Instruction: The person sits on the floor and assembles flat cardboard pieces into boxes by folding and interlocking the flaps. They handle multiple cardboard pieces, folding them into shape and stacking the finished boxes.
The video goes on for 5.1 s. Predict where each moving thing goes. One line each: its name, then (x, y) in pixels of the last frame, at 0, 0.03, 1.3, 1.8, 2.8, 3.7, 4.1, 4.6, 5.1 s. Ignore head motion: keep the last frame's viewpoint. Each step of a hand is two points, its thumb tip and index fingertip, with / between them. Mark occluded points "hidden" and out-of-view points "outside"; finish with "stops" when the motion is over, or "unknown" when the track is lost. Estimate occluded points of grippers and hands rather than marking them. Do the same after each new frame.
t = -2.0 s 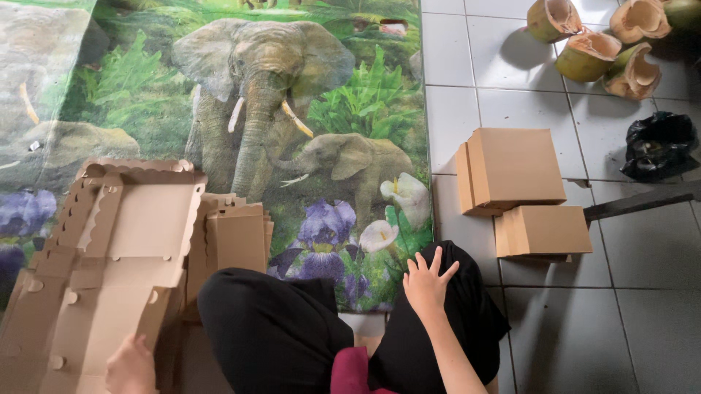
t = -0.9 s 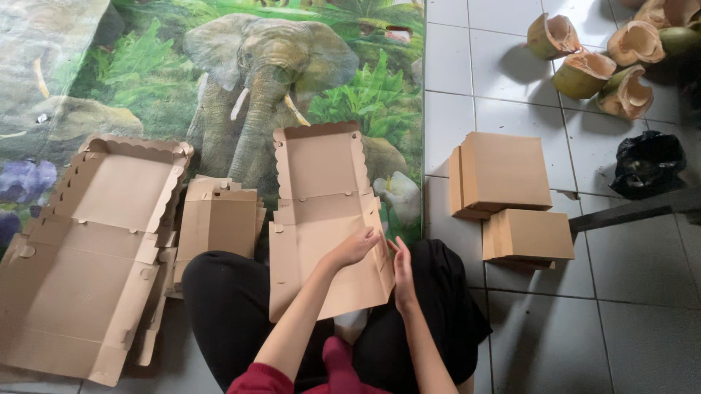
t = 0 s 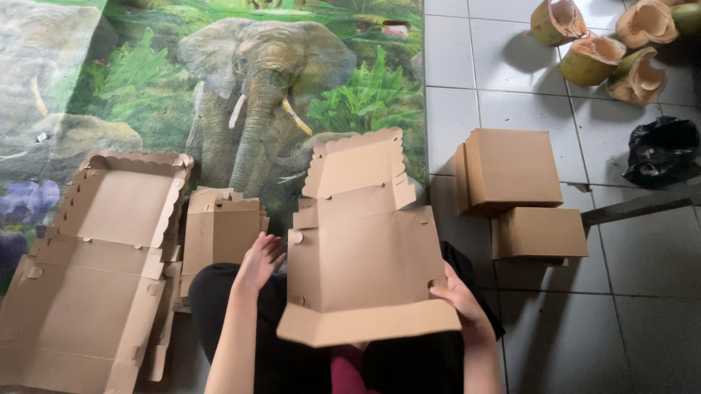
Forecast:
scalloped brown cardboard box blank: (364, 241) (365, 243) (288, 61) (344, 211) stops
left hand: (264, 232)/(276, 236) (268, 232)/(283, 237) (237, 116)/(247, 113) (312, 255)/(314, 253) (324, 277)/(332, 252) (356, 294)/(351, 262) (360, 296)/(355, 261) (358, 307)/(353, 260) (359, 305)/(353, 258)
right hand: (430, 289)/(431, 256) (435, 292)/(434, 259) (449, 271)/(446, 239) (374, 289)/(362, 272) (353, 292)/(343, 259) (372, 276)/(371, 250) (366, 259)/(373, 229) (377, 232)/(370, 204) (381, 220)/(371, 192)

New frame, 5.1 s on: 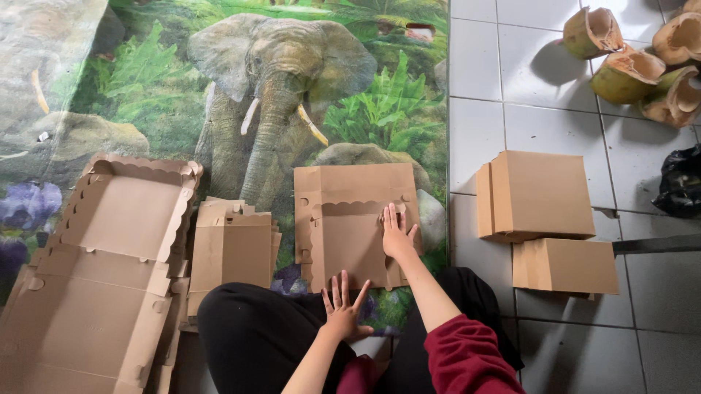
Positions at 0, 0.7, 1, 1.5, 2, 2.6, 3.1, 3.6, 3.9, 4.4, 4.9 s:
left hand: (374, 333)/(368, 281) (374, 334)/(368, 281) (374, 330)/(368, 281) (329, 297)/(308, 276) (343, 305)/(339, 279) (369, 319)/(343, 289) (369, 326)/(339, 282) (369, 327)/(341, 288) (369, 327)/(340, 285) stops
right hand: (397, 240)/(387, 208) (388, 263)/(387, 232) (384, 278)/(387, 251) (390, 314)/(388, 274) (368, 306)/(363, 276) (336, 278)/(324, 250) (338, 258)/(320, 230) (335, 274)/(324, 240) (334, 275)/(323, 240) (342, 255)/(321, 219) (339, 253)/(321, 226)

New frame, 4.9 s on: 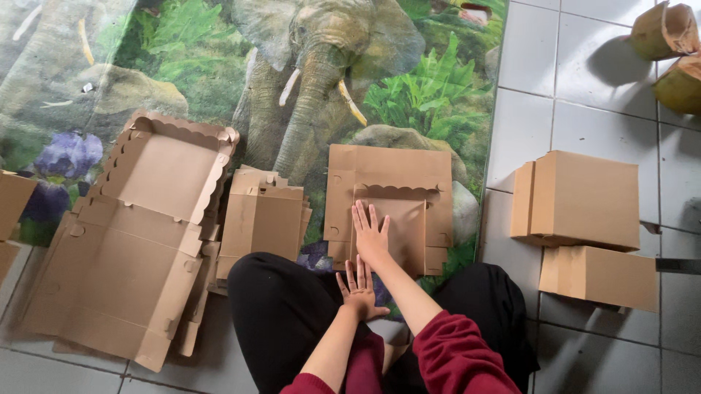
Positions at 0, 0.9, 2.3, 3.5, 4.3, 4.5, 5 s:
left hand: (391, 311)/(367, 264) (389, 311)/(365, 261) (390, 312)/(366, 263) (385, 315)/(368, 265) (375, 292)/(361, 263) (386, 292)/(365, 259) (390, 317)/(365, 258)
right hand: (369, 236)/(354, 208) (441, 251)/(437, 228) (421, 231)/(418, 204) (412, 291)/(414, 263) (411, 280)/(414, 268) (413, 254)/(410, 249) (431, 218)/(445, 202)

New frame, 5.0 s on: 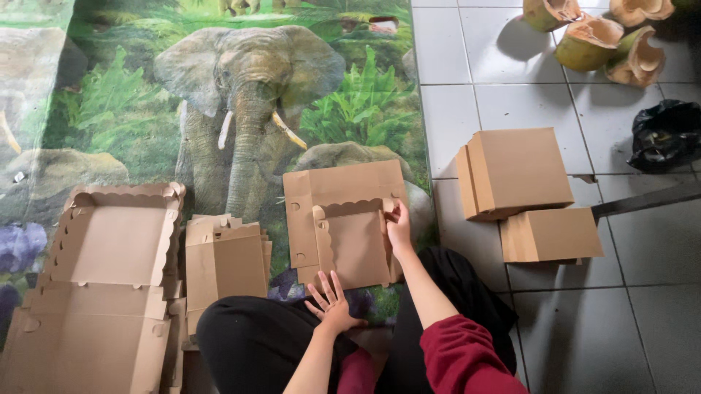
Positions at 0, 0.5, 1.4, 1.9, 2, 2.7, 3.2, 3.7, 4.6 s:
left hand: (367, 324)/(331, 274) (369, 325)/(330, 273) (368, 324)/(331, 273) (366, 324)/(332, 272) (367, 323)/(332, 272) (333, 287)/(317, 267) (311, 256)/(305, 244) (303, 258)/(301, 262) (301, 258)/(298, 262)
right hand: (387, 218)/(397, 200) (378, 227)/(374, 197) (346, 245)/(334, 229) (383, 227)/(375, 197) (379, 225)/(366, 193) (381, 241)/(373, 211) (381, 237)/(377, 203) (369, 250)/(371, 217) (365, 251)/(350, 217)

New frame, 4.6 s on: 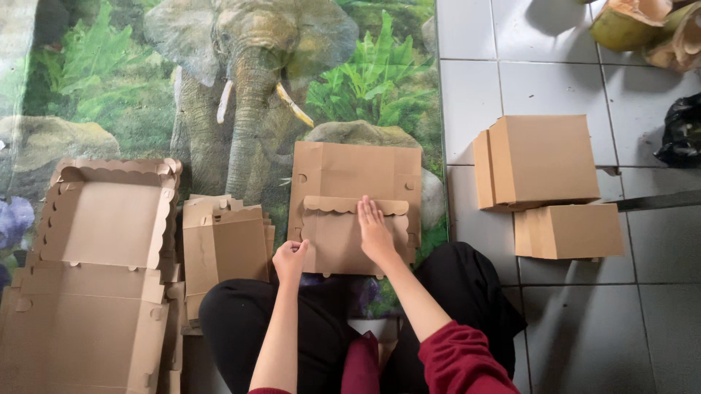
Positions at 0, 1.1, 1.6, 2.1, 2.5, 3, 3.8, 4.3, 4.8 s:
scalloped brown cardboard box blank: (355, 208) (357, 208) (355, 210) (360, 236) (383, 244) (371, 198) (370, 198) (368, 193) (368, 192)
left hand: (306, 242)/(302, 246) (307, 242)/(304, 246) (313, 255)/(307, 248) (307, 278)/(307, 269) (275, 253)/(263, 248) (302, 259)/(284, 248) (331, 284)/(336, 258) (374, 303)/(355, 265) (377, 302)/(360, 266)
right hand: (372, 237)/(359, 202) (354, 233)/(344, 199) (404, 241)/(413, 222) (407, 278)/(407, 263) (488, 267)/(496, 271) (429, 235)/(435, 222) (382, 269)/(394, 242) (363, 273)/(378, 245) (372, 236)/(384, 215)

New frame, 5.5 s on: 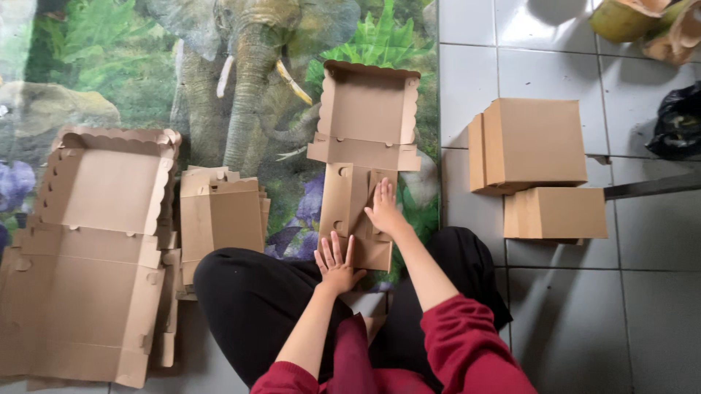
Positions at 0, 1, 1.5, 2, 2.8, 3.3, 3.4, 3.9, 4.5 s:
right hand: (364, 209)/(379, 183) (355, 229)/(368, 208) (358, 203)/(371, 182) (372, 171)/(372, 159) (379, 167)/(385, 156) (366, 156)/(384, 137) (369, 146)/(382, 133) (422, 214)/(420, 213) (356, 214)/(365, 195)

